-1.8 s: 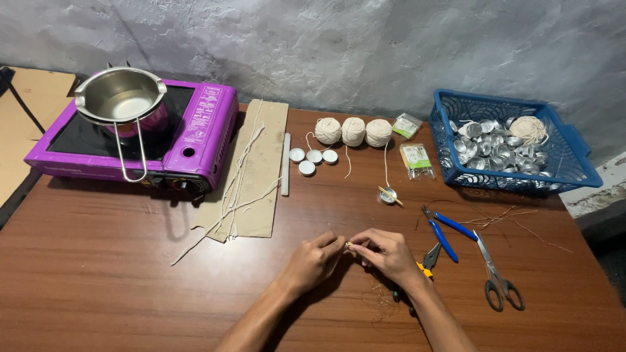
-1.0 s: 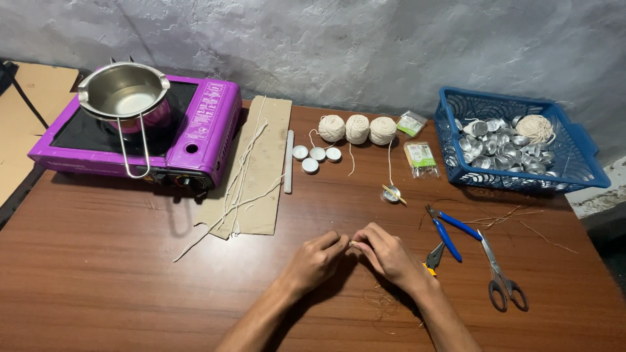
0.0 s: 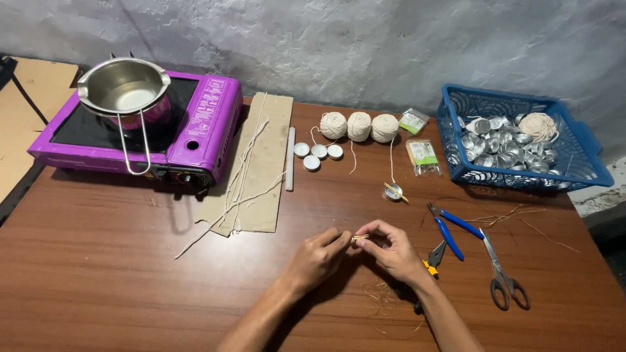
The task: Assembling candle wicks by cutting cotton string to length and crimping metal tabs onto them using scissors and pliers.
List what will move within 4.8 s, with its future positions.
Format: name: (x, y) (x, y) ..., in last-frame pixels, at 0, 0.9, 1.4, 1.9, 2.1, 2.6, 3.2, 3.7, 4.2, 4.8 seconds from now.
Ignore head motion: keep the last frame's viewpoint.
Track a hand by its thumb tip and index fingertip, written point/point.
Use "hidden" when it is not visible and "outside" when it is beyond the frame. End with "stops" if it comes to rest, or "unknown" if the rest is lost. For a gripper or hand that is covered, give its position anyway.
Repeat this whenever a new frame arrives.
thin copper wire: (383, 296) (384, 298) (390, 298) (392, 299) (392, 300) (382, 296) (410, 320) (412, 324) (409, 327) (401, 331)

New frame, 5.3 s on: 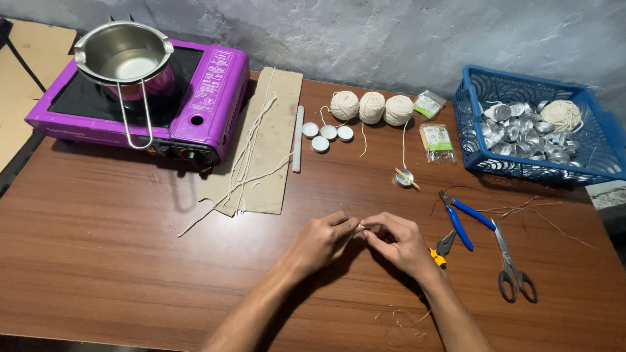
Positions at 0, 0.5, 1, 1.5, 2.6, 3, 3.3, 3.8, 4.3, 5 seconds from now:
small bundle of wooden toothpicks: (361, 226) (362, 228) (363, 228) (365, 229) (367, 231) (363, 224) (364, 224) (366, 229) (371, 241) (357, 227)
thin copper wire: (407, 318) (412, 318) (414, 320) (415, 319) (424, 312) (416, 307) (416, 306) (420, 311) (426, 305) (413, 300)
left hand: (354, 233)/(360, 230) (352, 234)/(358, 231) (353, 233)/(357, 233) (354, 236)/(359, 234) (356, 233)/(359, 232) (354, 232)/(357, 229) (359, 230)/(365, 228) (362, 233)/(368, 233) (360, 240)/(373, 239) (353, 231)/(359, 233)
right hand: (365, 233)/(360, 224) (363, 233)/(362, 227) (362, 233)/(364, 230) (367, 237)/(370, 234) (369, 234)/(366, 228) (366, 232)/(363, 224) (365, 232)/(363, 222) (367, 233)/(363, 225) (368, 242)/(368, 244) (364, 237)/(362, 234)

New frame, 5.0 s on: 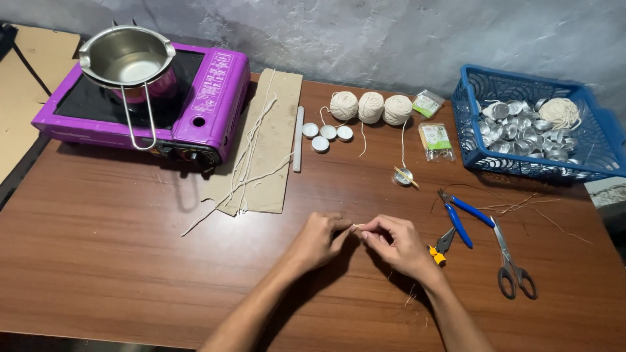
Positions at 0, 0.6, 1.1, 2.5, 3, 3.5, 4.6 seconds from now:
blue-handled wire cutters: (460, 212) (460, 212) (460, 212) (457, 208) (467, 217) (425, 235) (392, 229)
thin copper wire: (413, 296) (410, 302) (413, 303) (396, 303) (400, 303) (404, 304) (395, 296)
right hand: (364, 235)/(362, 233) (367, 237)/(362, 235) (366, 229)/(362, 231) (457, 223)/(469, 217) (466, 221)/(475, 222) (420, 238)/(438, 249) (389, 234)/(407, 236)

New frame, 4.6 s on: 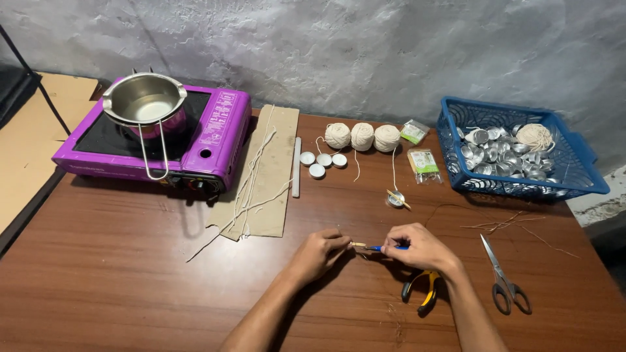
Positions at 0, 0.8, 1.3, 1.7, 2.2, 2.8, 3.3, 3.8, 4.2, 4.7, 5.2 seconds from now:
small bundle of wooden toothpicks: (357, 244) (356, 244) (354, 239) (348, 229) (346, 225) (342, 219) stops
blue-handled wire cutters: (387, 248) (385, 248) (380, 244) (374, 236) (371, 232) (383, 230) stops
thin copper wire: (393, 313) (393, 312) (393, 311) (394, 310) (384, 294) (373, 297) (373, 297) (373, 297) (382, 291) (407, 291) (418, 285)
left hand: (351, 248)/(352, 247) (349, 248)/(353, 247) (349, 245)/(349, 244) (343, 235)/(342, 235) (339, 231)/(342, 231) (338, 225)/(340, 223) (337, 227)/(340, 228) (336, 225)/(337, 228) (337, 224)/(336, 230) (334, 224)/(336, 224) (334, 223)/(334, 229)
right hand: (384, 253)/(401, 253) (381, 254)/(398, 254) (375, 248)/(395, 251) (366, 240)/(381, 245) (362, 236)/(379, 241) (374, 237)/(391, 238) (375, 238)/(385, 233) (382, 238)/(389, 237) (376, 247)/(382, 252) (403, 222)/(398, 224) (476, 213)/(470, 214)

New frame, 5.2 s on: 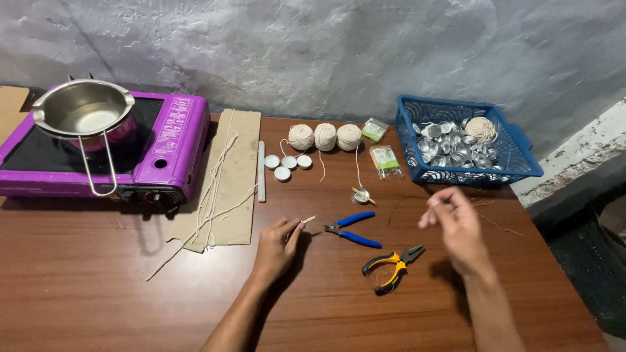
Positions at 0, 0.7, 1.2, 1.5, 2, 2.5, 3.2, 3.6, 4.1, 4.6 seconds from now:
small bundle of wooden toothpicks: (308, 219) (310, 220) (309, 221) (311, 221) (318, 228) (320, 234) (322, 235) (323, 232) stops
yellow and black pliers: (397, 263) (397, 263) (397, 263) (397, 263) (397, 263) (397, 263) (397, 263) (401, 265) (420, 272) (378, 232)
thin copper wire: (385, 278) (374, 295) (429, 246) (443, 204) (435, 207) stops
left hand: (302, 225)/(303, 231) (304, 225)/(306, 229) (304, 227)/(305, 229) (306, 229)/(308, 228) (313, 235)/(314, 232) (317, 243)/(318, 240) (317, 244)/(320, 240) (319, 241)/(316, 240) (319, 237)/(321, 236) (316, 234)/(322, 234)
right hand: (433, 204)/(428, 205) (356, 292)/(362, 290) (417, 244)/(421, 245) (427, 208)/(434, 207) (365, 220)/(363, 210) (324, 239)/(321, 235) (350, 241)/(353, 223) (371, 277)/(385, 264) (414, 290)/(429, 283) (388, 240)/(360, 248)

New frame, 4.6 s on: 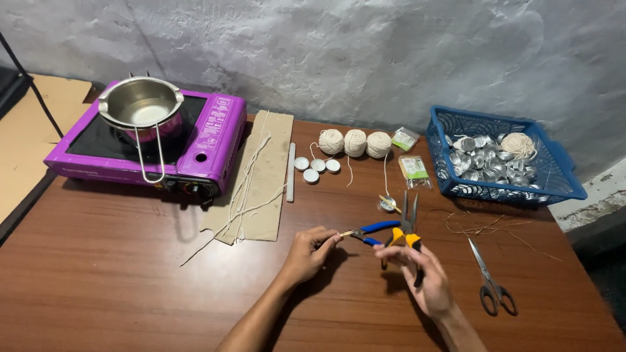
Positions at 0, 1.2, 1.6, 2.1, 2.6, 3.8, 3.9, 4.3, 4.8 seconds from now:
small bundle of wooden toothpicks: (345, 234) (349, 234) (350, 235) (352, 236) (355, 238) (356, 244) stops
yellow and black pliers: (405, 240) (370, 254) (369, 254) (370, 258) (374, 259) stops
left hand: (339, 237)/(345, 237) (340, 239)/(348, 231) (342, 240)/(349, 239) (343, 241)/(352, 238) (345, 245)/(353, 251) (345, 252)/(350, 258) (346, 253)/(350, 258) (346, 253)/(351, 258) (346, 248)/(351, 254)
right hand: (413, 249)/(383, 255) (367, 267)/(368, 273) (368, 266)/(367, 272) (365, 277)/(366, 251) (374, 274)/(369, 261) (377, 278)/(370, 265) stops

